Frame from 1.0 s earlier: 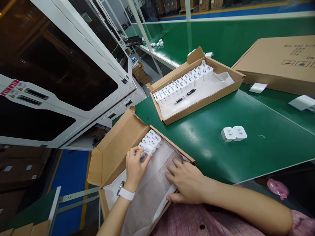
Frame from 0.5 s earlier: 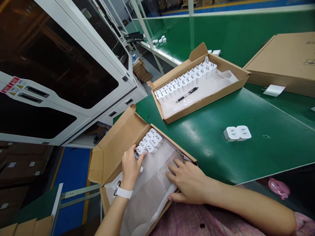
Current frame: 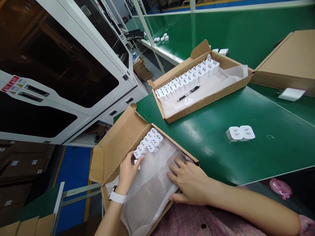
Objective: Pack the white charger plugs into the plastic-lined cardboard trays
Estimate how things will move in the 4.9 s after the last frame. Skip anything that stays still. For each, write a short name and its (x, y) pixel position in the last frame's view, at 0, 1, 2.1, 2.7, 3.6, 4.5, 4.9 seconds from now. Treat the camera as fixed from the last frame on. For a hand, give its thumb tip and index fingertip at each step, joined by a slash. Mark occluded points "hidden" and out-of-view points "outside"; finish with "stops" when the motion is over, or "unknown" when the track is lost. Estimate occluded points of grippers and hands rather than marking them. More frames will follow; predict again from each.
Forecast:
open plastic-lined cardboard tray: (144, 178) (141, 167) (148, 131) stops
bunch of white chargers: (137, 156) (134, 148) hidden hidden hidden hidden hidden
white charger plug: (234, 134) (234, 134) (234, 134) (227, 129) (217, 123) (214, 125) (218, 122)
white charger plug: (247, 133) (247, 133) (247, 133) (229, 122) (225, 117) (218, 122) (223, 119)
handful of white chargers: hidden hidden outside (307, 98) (256, 110) (239, 114) (239, 119)
left hand: (142, 157)/(137, 152) (139, 149)/(131, 144) (223, 133)/(231, 127) (219, 129)/(224, 126) (217, 128)/(214, 121) (215, 133)/(209, 122) (219, 135)/(220, 116)
right hand: (169, 202)/(172, 179) (169, 187)/(172, 174) outside (284, 103)/(305, 96) (264, 124)/(255, 109) (251, 119)/(231, 107) (244, 128)/(232, 114)

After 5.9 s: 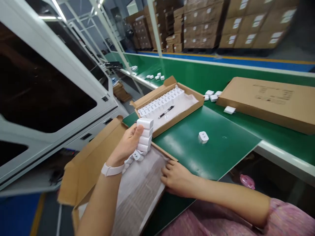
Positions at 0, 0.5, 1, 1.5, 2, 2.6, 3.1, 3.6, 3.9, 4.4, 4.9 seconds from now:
closed flat cardboard box: (271, 102) (271, 102) (271, 102) (271, 102) (271, 102) (261, 93) outside outside outside stops
white charger plug: (203, 137) (203, 137) (203, 137) (193, 135) stops
white charger plug: (229, 110) (229, 110) (229, 110) (248, 108) (207, 126) (204, 127) (203, 129) (202, 129) (203, 128) (203, 129) (201, 130)
handful of white chargers: hidden hidden hidden hidden hidden hidden hidden hidden outside (306, 125) (273, 122)
left hand: (142, 124)/(146, 130) (152, 156)/(145, 147) (186, 141)/(183, 130) (194, 137)/(195, 129) (198, 138)/(197, 128) stops
right hand: (165, 190)/(165, 182) (167, 193)/(167, 184) (213, 130)/(205, 124) (239, 115)/(241, 107) (241, 112)/(240, 106) (306, 110)/(314, 110) outside outside outside (302, 136)/(295, 119) (262, 121)/(279, 122)

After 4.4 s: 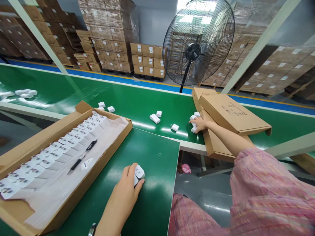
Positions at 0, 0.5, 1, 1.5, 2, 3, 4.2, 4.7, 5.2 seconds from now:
white charger plug: (135, 179) (136, 179) (136, 180) (136, 185) (136, 186) stops
white charger plug: (140, 172) (140, 172) (140, 173) (142, 178) (141, 179) (139, 180) (142, 182) stops
handful of white chargers: (194, 126) (183, 130) (189, 133) (142, 153) (139, 162) (139, 162) (139, 162) (139, 162) hidden
pair of white chargers: (155, 119) (155, 119) (155, 119) (155, 119) (173, 121) (154, 153) stops
white charger plug: hidden (197, 120) (197, 120) (197, 120) (197, 120) hidden (181, 123) (182, 124) (160, 174)
left hand: (139, 176)/(138, 167) (140, 178)/(139, 167) (140, 179)/(139, 169) (142, 182)/(141, 173) (142, 185)/(142, 175) (141, 185)/(142, 175) (125, 176)/(123, 173) (128, 177)/(129, 169) (136, 202)/(131, 179)
right hand: (196, 133)/(189, 123) (179, 131)/(185, 128) (185, 133)/(190, 134) (140, 155)/(141, 144) (167, 123)/(173, 121) (193, 122)/(191, 116) (179, 125)/(181, 120) (180, 125)/(183, 122) (164, 170)/(157, 161)

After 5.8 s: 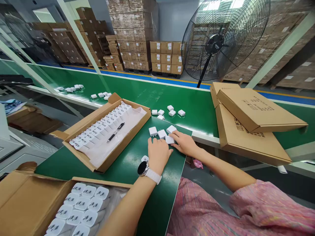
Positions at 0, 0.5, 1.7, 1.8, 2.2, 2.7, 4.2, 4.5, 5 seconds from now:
white charger plug: (152, 156) (152, 156) (135, 166) (129, 173) hidden hidden hidden hidden hidden
white charger plug: (157, 153) (157, 153) (136, 176) (130, 183) hidden hidden hidden hidden hidden
white charger plug: (170, 140) (169, 142) (161, 152) (159, 155) (158, 160) (159, 163) (155, 158) (155, 158) hidden
stack of white chargers: hidden (145, 140) (135, 157) (128, 163) outside outside hidden hidden hidden
white charger plug: hidden hidden hidden hidden hidden hidden (164, 135) (163, 135) (168, 146)
left hand: (172, 151)/(164, 146) (146, 144)/(143, 132) (129, 146)/(137, 152) (119, 151)/(130, 157) outside outside (152, 137)/(161, 132) (145, 145)/(147, 144) (165, 165)/(156, 146)
right hand: (173, 145)/(169, 137) (171, 147)/(164, 139) (162, 159)/(156, 150) (161, 161)/(155, 154) (161, 165)/(154, 157) (163, 167)/(156, 158) (171, 152)/(164, 146) (166, 135)/(163, 132) (174, 151)/(166, 144)

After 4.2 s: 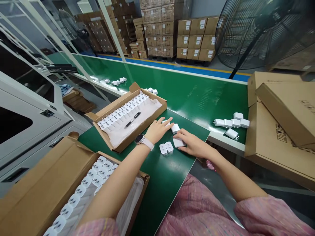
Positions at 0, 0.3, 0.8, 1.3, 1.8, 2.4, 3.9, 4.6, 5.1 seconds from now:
stack of white chargers: (167, 148) (167, 148) (168, 146) (148, 142) (68, 230) (76, 212) hidden hidden hidden
white charger plug: (175, 128) (175, 128) (178, 141) (176, 145) (178, 148) (179, 149) (100, 211) outside outside
left hand: (163, 129)/(173, 125) (156, 135)/(157, 134) (172, 158)/(166, 138) (145, 132)/(152, 136) (72, 230)/(62, 223) (98, 200)/(87, 196) (104, 217)/(101, 206) outside outside
right hand: (181, 147)/(173, 140) (177, 129)/(175, 125) (183, 147)/(177, 138) (177, 151)/(174, 142) (179, 154)/(175, 144) (180, 156)/(176, 145) (140, 222)/(124, 219) (147, 219)/(133, 218) (147, 217)/(133, 218)

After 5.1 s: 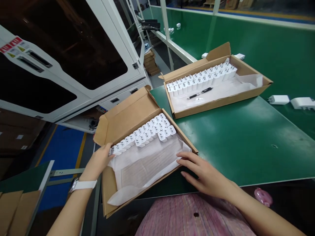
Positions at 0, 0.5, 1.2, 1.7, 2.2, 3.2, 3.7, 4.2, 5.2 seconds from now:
handful of white chargers: hidden outside outside outside outside (245, 123) (245, 121) (244, 127) (237, 128)
white charger plug: hidden hidden hidden hidden hidden (222, 116) (219, 128) (223, 131) (221, 130)
right hand: (187, 172)/(177, 163) (264, 146)/(260, 140) outside outside outside (238, 141)/(242, 118) (233, 138)/(228, 125) (244, 134)/(235, 121) outside

